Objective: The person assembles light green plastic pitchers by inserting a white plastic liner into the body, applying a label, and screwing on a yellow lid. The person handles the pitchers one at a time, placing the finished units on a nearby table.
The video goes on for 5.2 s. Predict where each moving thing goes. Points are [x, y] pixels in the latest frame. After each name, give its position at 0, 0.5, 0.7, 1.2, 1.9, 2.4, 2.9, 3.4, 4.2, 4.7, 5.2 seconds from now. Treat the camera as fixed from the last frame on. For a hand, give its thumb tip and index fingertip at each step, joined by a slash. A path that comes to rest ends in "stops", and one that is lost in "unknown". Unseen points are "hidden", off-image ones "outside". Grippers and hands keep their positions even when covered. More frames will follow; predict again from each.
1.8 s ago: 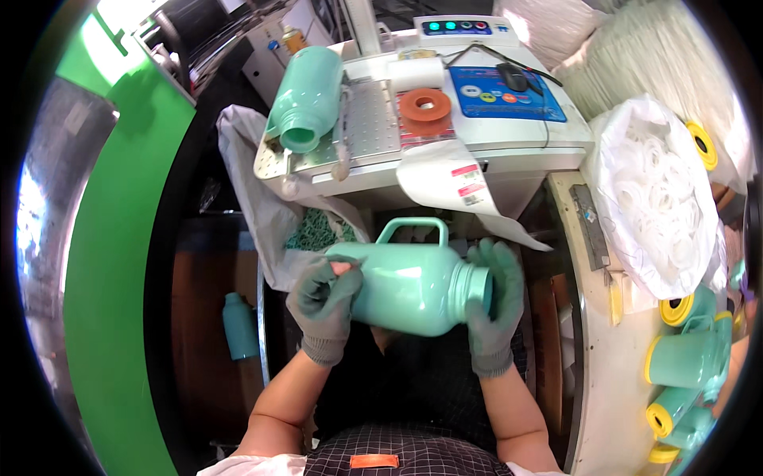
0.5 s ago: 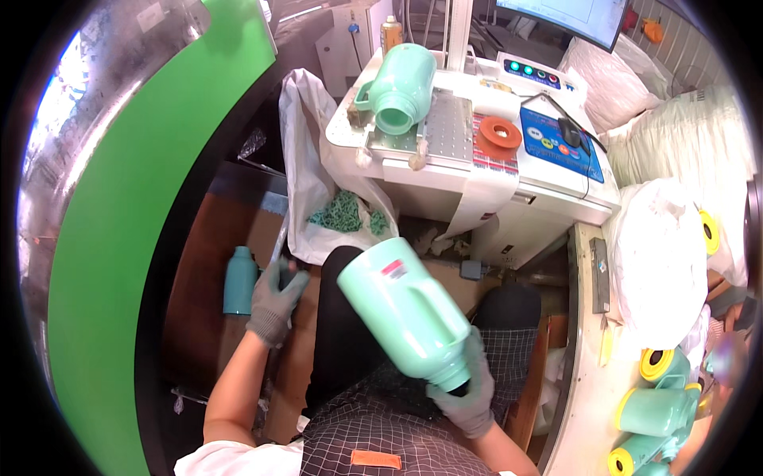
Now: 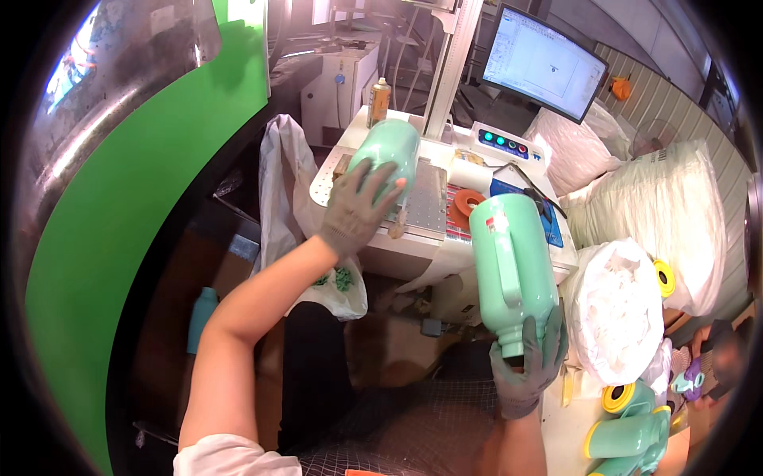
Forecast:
light green plastic pitcher: [513, 268] [393, 139] [385, 142] [379, 149] stops
light green plastic pitcher: [385, 161] [346, 398] [339, 397] [365, 401] [387, 402] [381, 403] [379, 403] [383, 399] [434, 394] [433, 399] [413, 392]
round yellow lid: hidden hidden hidden hidden outside outside outside outside [519, 400] [521, 414] [487, 417]
left hand: [378, 210]/[395, 181] [342, 379]/[331, 343] [333, 376]/[323, 341] [323, 371]/[331, 333] [396, 358]/[410, 329] [390, 358]/[404, 331] [386, 359]/[400, 329] [373, 344]/[387, 322] [343, 351]/[358, 356] [327, 347]/[344, 352] [327, 338]/[351, 336]
right hand: [501, 342]/[525, 315] [381, 190]/[367, 171] [368, 190]/[358, 171] [402, 317]/[408, 290] unknown

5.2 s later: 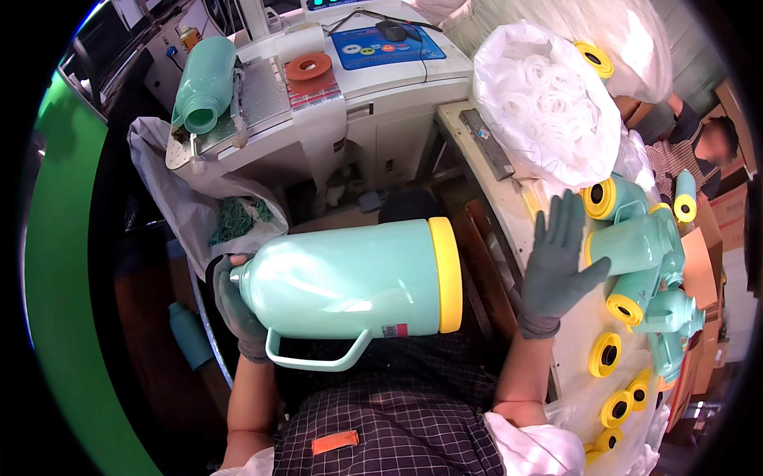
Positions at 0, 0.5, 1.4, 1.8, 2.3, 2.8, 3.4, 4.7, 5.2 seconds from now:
light green plastic pitcher: [346, 282] [407, 311] [537, 284] [646, 151] hidden hidden [630, 158] stops
light green plastic pitcher: [190, 336] [190, 336] [190, 336] [190, 336] [190, 336] [187, 342] [315, 292] [316, 317] [308, 320]
round yellow lid: [446, 274] [495, 314] [533, 280] [632, 178] [637, 165] [642, 149] stops
left hand: [225, 278]/[247, 261] [254, 295]/[277, 267] [412, 363]/[389, 271] [342, 288]/[342, 252] [212, 340]/[208, 348] [179, 341]/[189, 345] [237, 323]/[196, 303] [397, 341]/[397, 275] [369, 339]/[350, 281]
right hand: [611, 261]/[577, 196] [547, 261]/[483, 206] [576, 287]/[557, 258] [655, 189]/[645, 178] [462, 223]/[464, 213] [310, 266]/[308, 240] [335, 322]/[360, 251] [394, 334]/[393, 326] [368, 321]/[365, 316]

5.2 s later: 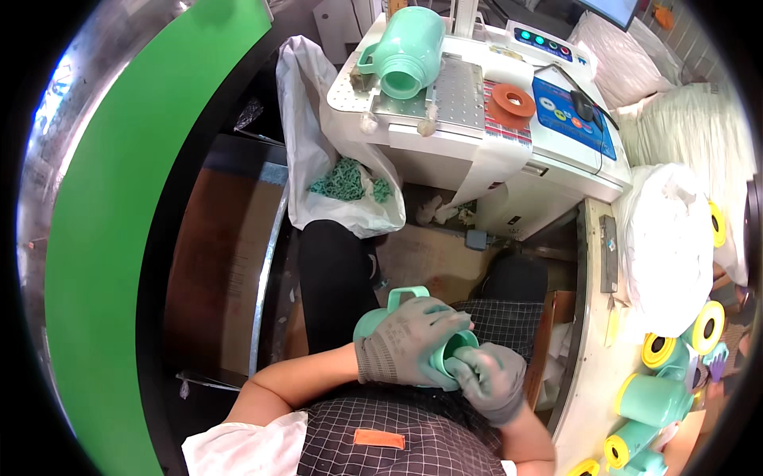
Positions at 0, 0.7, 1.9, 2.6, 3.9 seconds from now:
light green plastic pitcher: [405, 333] [403, 338] [424, 330] [412, 328] [388, 328]
left hand: [452, 377]/[471, 322] [444, 393]/[472, 341] [432, 337]/[458, 279] [420, 323]/[446, 280] [420, 300]/[421, 287]
right hand: [459, 361]/[461, 356] [453, 259]/[489, 209] [613, 384]/[613, 382] [668, 292]/[670, 294] [392, 326]/[413, 297]

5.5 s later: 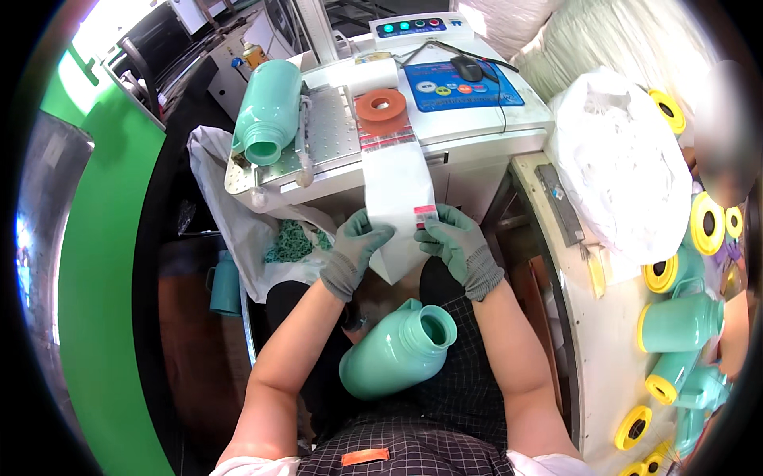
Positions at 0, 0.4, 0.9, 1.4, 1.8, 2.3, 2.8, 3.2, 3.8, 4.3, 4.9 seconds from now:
light green plastic pitcher: [393, 352] [393, 352] [393, 352] [393, 352] [393, 352] [393, 352] [393, 352] [393, 352] [418, 360] [388, 332] [366, 349]
small pink and white label: [426, 221] [420, 222] [423, 223] [292, 289] [287, 298] [282, 308] stops
small pink and white label: [424, 211] [420, 215] [422, 215] [420, 226] [423, 224] [421, 230] [427, 227] [425, 229] [380, 276] [333, 323] [316, 346]
white label backing strip: [397, 196] [394, 178] [395, 176] [393, 203] [395, 205] [393, 199] [396, 184] [395, 186] [383, 186] stops
left hand: [388, 231]/[387, 210] [414, 222]/[408, 207] [414, 217]/[407, 210] [293, 290]/[285, 292] [318, 275]/[303, 249] [392, 240]/[378, 221] [415, 227]/[413, 216] [417, 232]/[413, 226] [416, 358]/[413, 348] [321, 328]/[330, 333] [306, 347]/[308, 348]
right hand: [428, 223]/[424, 211] [424, 230]/[420, 215] [420, 232]/[417, 214] [427, 239]/[420, 217] [427, 231]/[424, 215] [425, 233]/[424, 217] [427, 238]/[426, 217] [428, 241]/[426, 219] [484, 350]/[476, 329] [425, 396]/[450, 338] [409, 411]/[411, 368]

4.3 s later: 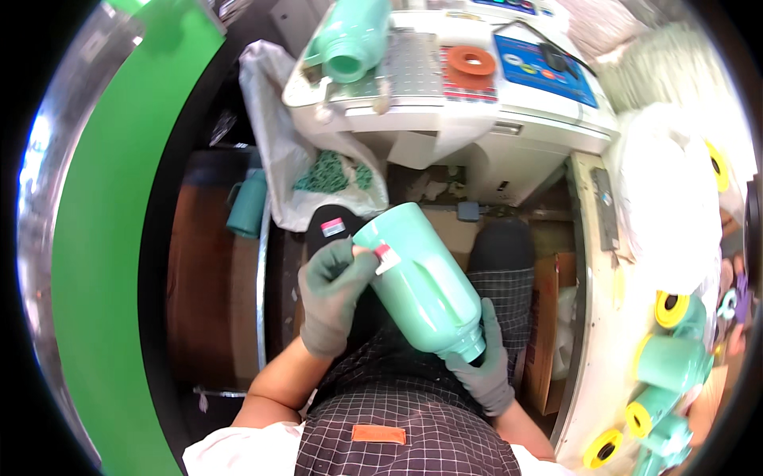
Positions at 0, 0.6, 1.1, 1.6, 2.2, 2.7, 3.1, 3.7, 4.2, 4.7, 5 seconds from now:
light green plastic pitcher: [353, 36] [353, 36] [353, 36] [321, 71] [357, 317] [372, 320] [400, 323] [382, 290] [432, 280] [442, 293] [443, 285]
light green plastic pitcher: [422, 283] [397, 295] [443, 252] [544, 133] [346, 22] [352, 33] stops
round yellow lid: [603, 449] [603, 449] [603, 449] [603, 449] [603, 449] [603, 449] [603, 449] [580, 344] [558, 299] [543, 312] [550, 303]
small pink and white label: hidden hidden hidden [296, 27] hidden hidden hidden [407, 342] [457, 288] [464, 285] [479, 282]
small pink and white label: [385, 257] [351, 280] [436, 198] [523, 71] hidden hidden hidden hidden hidden hidden hidden
left hand: [372, 260]/[379, 267] [341, 279]/[340, 280] [309, 196]/[282, 172] [331, 122]/[300, 72] [360, 293]/[351, 247] [341, 279]/[352, 237] [388, 262]/[417, 229] [325, 222]/[341, 207] [337, 244]/[363, 245] [351, 256]/[377, 258] [325, 248]/[354, 252]
right hand: [447, 357]/[484, 303] [422, 369]/[445, 323] [493, 324]/[518, 271] [566, 221]/[620, 179] [350, 76]/[329, 47] [419, 200]/[435, 152] [600, 391]/[625, 390] [589, 353]/[600, 345] [572, 297]/[574, 283] [512, 346]/[546, 301] [526, 332]/[547, 294]

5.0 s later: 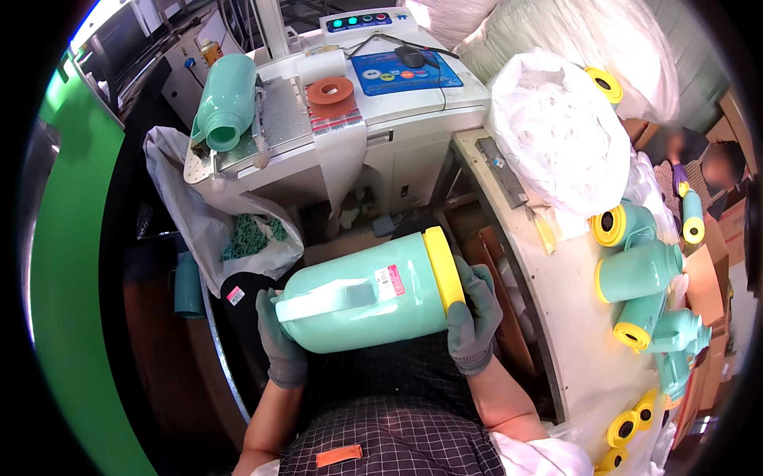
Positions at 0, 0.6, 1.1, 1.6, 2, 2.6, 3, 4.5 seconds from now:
light green plastic pitcher: [360, 295] [357, 296] [397, 332] [661, 180] [631, 145] [631, 145] [631, 145] hidden
round yellow lid: [444, 273] [454, 272] [461, 276] [646, 211] hidden hidden hidden hidden
small pink and white label: [390, 281] [412, 296] [593, 214] [658, 175] hidden hidden hidden hidden
left hand: [255, 298]/[281, 294] [237, 306]/[253, 284] [345, 422]/[338, 379] [343, 317]/[342, 268] [354, 306]/[348, 283] [357, 317]/[353, 300] [357, 315]/[354, 298] [336, 305]/[322, 282]
right hand: [442, 307]/[452, 267] [467, 287]/[457, 263] [471, 282]/[447, 272] [658, 218]/[650, 213] [417, 238]/[418, 226] [311, 320]/[315, 306] [314, 321]/[318, 308] [363, 267]/[363, 255]

